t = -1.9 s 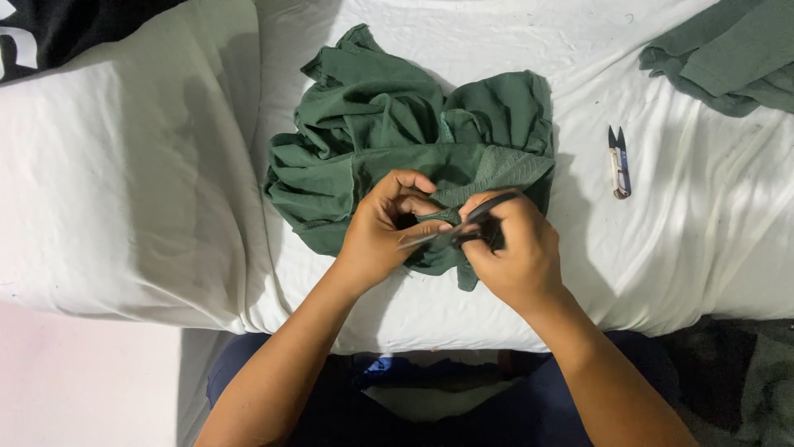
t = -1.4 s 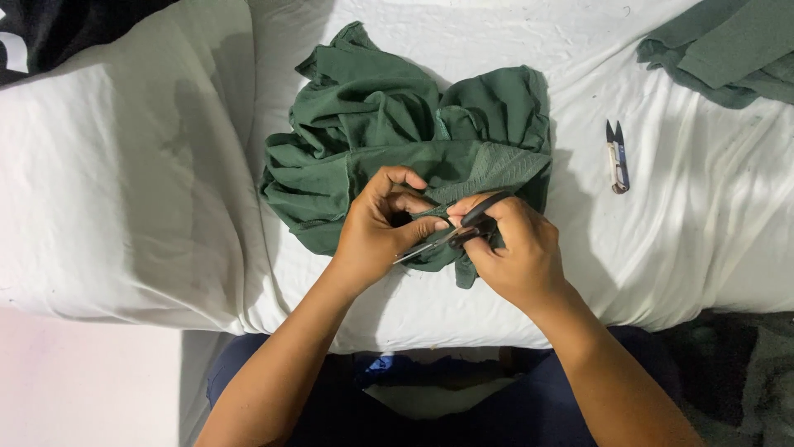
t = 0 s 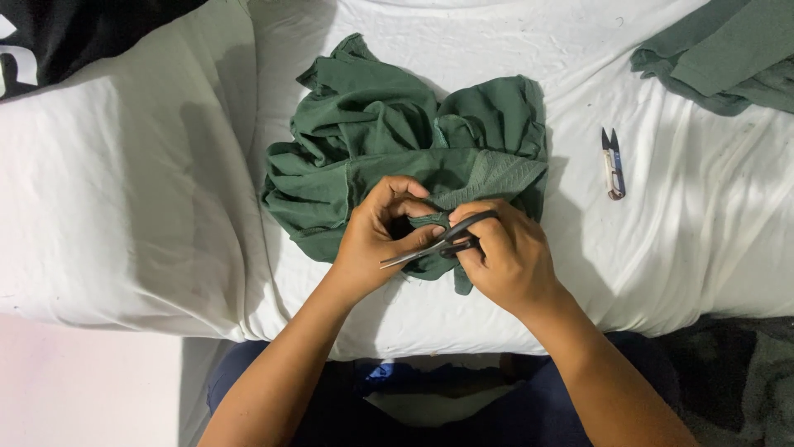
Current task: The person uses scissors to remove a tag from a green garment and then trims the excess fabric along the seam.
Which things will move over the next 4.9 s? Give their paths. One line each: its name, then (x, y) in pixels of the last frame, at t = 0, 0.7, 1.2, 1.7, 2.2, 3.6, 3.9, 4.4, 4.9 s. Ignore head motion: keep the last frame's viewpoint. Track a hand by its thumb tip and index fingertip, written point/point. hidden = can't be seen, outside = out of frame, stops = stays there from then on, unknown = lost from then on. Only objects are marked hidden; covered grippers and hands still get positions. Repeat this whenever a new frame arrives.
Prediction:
black-handled scissors: (444, 240) (514, 215) (449, 238) (496, 220) (452, 241) (481, 208) (490, 200) (484, 249) (447, 246)
left hand: (441, 232)/(426, 197) (428, 218)/(420, 187) (440, 226)/(431, 192) (435, 224)/(428, 190) (437, 226)/(429, 190) (442, 221)/(433, 198) (438, 225)/(442, 220) (432, 230)/(438, 211) (438, 234)/(442, 216)
right hand: (456, 214)/(461, 227) (487, 203)/(520, 196) (462, 213)/(462, 215) (502, 209)/(512, 209) (461, 213)/(466, 221) (460, 227)/(483, 207) (459, 221)/(487, 205) (462, 226)/(492, 221) (469, 216)/(466, 227)

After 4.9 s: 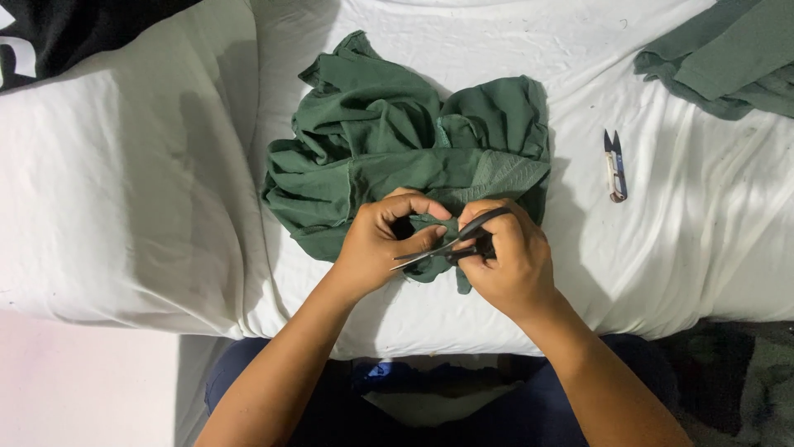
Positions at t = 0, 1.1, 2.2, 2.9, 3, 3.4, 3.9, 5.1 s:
black-handled scissors: (450, 245) (542, 201) (480, 230) (469, 221) (471, 218) (487, 207) (463, 217) (507, 203)
left hand: (441, 233)/(444, 215) (439, 230)/(443, 211) (444, 230)/(438, 197) (444, 232)/(438, 196) (444, 231)/(437, 197) (441, 229)/(434, 197) (431, 215)/(439, 203) (437, 226)/(441, 197)
right hand: (472, 215)/(469, 226) (502, 190)/(539, 185) (478, 219)/(481, 215) (457, 230)/(475, 210) (462, 223)/(480, 208) (459, 223)/(494, 195) (456, 225)/(480, 206) (481, 212)/(505, 199)

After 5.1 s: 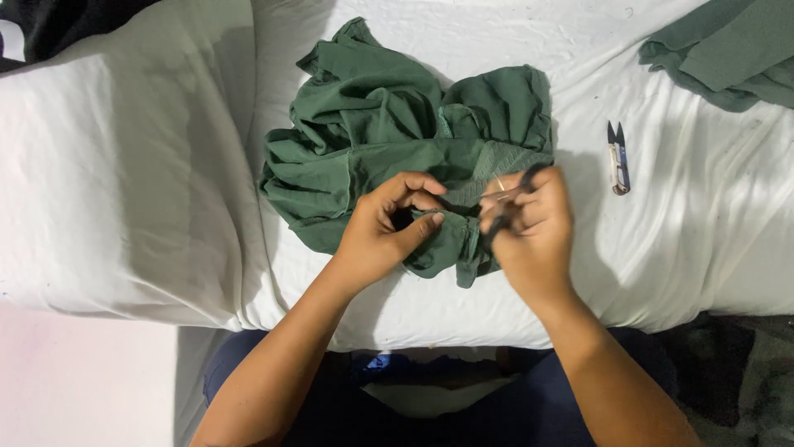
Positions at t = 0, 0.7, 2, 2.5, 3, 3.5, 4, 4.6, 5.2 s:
black-handled scissors: (510, 197) (491, 198) (542, 192) (486, 215) (534, 184) (543, 177) (544, 175) (537, 184) (560, 162)
left hand: (438, 220)/(443, 191) (443, 211)/(445, 204) (428, 199)/(438, 210) (433, 203)/(443, 219) (425, 192)/(416, 177) (407, 186)/(411, 199) (440, 201)/(440, 204) (439, 213)/(437, 178) (412, 191)/(412, 196)
right hand: (483, 207)/(508, 194) (461, 209)/(489, 196) (503, 181)/(548, 172) (465, 212)/(479, 206) (489, 194)/(520, 181) (494, 191)/(525, 178) (495, 191)/(524, 181) (481, 209)/(513, 185) (515, 181)/(539, 169)

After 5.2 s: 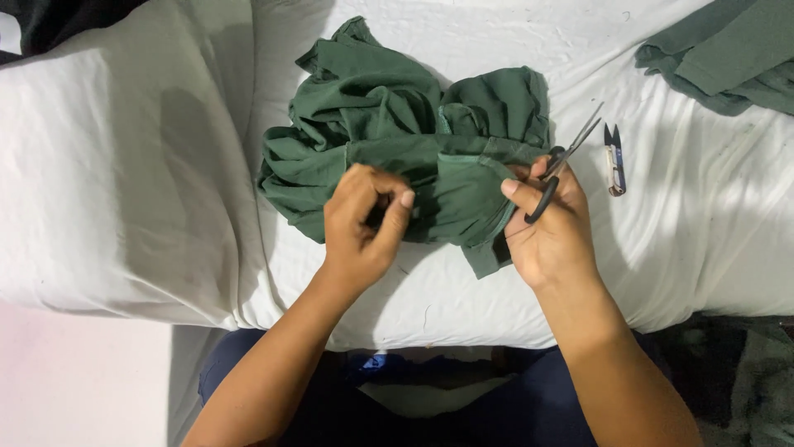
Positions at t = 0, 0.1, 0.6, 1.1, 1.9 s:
black-handled scissors: (558, 164) (564, 161) (579, 157) stops
left hand: (412, 192)/(412, 197) (419, 207)/(427, 212) (469, 272)/(450, 265) (421, 189)/(421, 182) (414, 186)/(410, 185)
right hand: (513, 183)/(538, 171) (519, 178)/(541, 170) (530, 169)/(552, 169) stops

